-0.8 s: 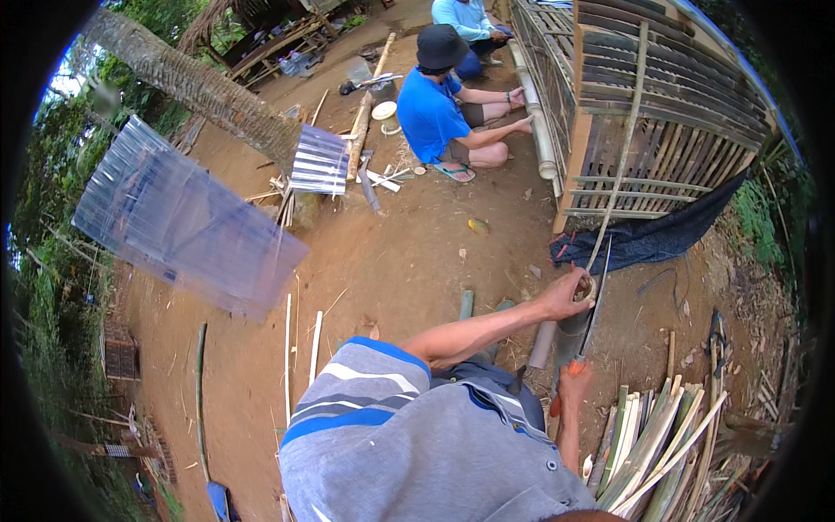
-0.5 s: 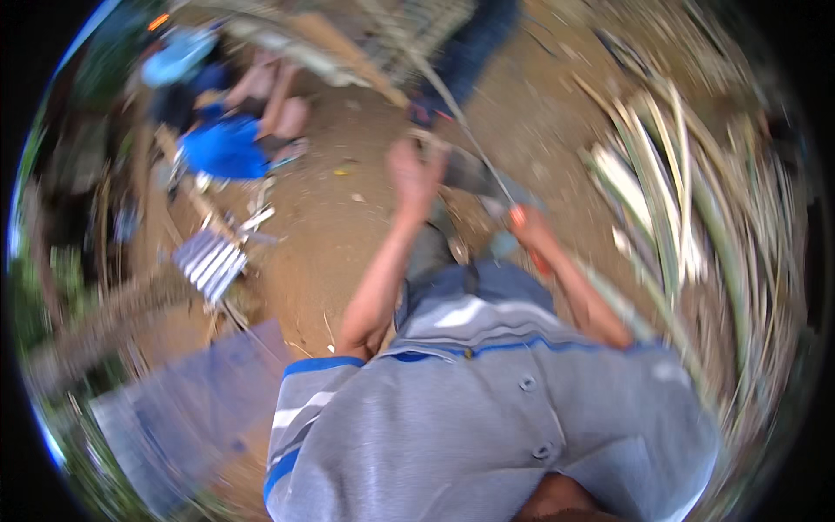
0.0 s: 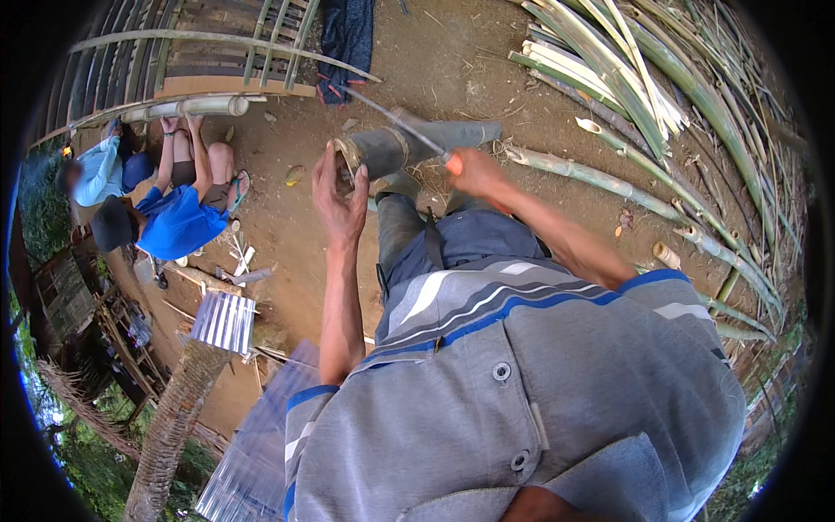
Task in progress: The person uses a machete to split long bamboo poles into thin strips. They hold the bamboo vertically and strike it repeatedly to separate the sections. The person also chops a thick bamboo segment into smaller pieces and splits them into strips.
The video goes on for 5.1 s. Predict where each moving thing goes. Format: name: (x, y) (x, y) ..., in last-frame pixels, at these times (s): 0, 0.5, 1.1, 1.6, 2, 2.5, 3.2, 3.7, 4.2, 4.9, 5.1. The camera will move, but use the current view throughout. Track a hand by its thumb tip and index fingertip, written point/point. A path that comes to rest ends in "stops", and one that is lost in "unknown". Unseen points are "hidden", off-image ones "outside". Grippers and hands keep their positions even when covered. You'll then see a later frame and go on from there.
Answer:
machete with orange handle: (412, 133) (413, 138) (398, 150) (442, 150) (426, 162) (390, 178) (478, 183) (475, 168) (483, 147) (400, 195) (404, 193)
thick dark bamboo pole: (404, 145) (425, 154) (421, 162) (443, 167) (447, 175) (441, 184) (420, 195) (412, 192) (402, 187) (412, 192) (412, 199)
left hand: (363, 174)/(334, 148) (380, 196)/(357, 162) (375, 196)/(354, 171) (402, 213)/(395, 186) (410, 231)/(407, 209) (405, 240)/(400, 221) (349, 252)/(343, 254) (305, 258)/(309, 268) (310, 245)/(311, 252) (370, 238)/(366, 240) (375, 245)/(372, 249)
right hand: (457, 182)/(455, 162) (462, 190)/(457, 172) (463, 199)/(461, 181) (487, 200)/(484, 181) (499, 216)/(494, 194) (471, 222)/(463, 199) (521, 220)/(518, 206) (500, 197)/(494, 185) (511, 178)/(508, 168) (460, 216)/(451, 201) (460, 219)/(450, 205)

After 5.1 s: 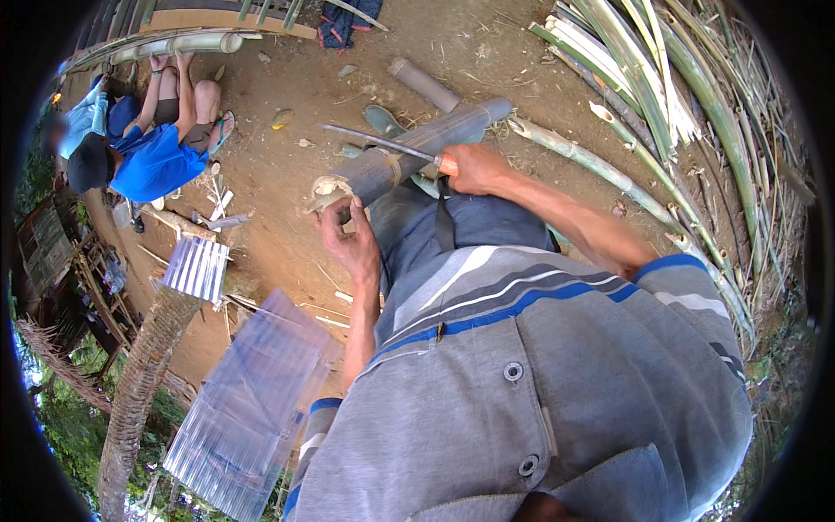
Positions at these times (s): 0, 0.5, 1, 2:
machete with orange handle: (398, 146) (387, 169) (405, 154) (397, 155)
thick dark bamboo pole: (407, 154) (395, 171) stops
left hand: (358, 201)/(354, 204) (361, 221)/(357, 223) (365, 212)/(362, 217) (346, 205)/(304, 214)

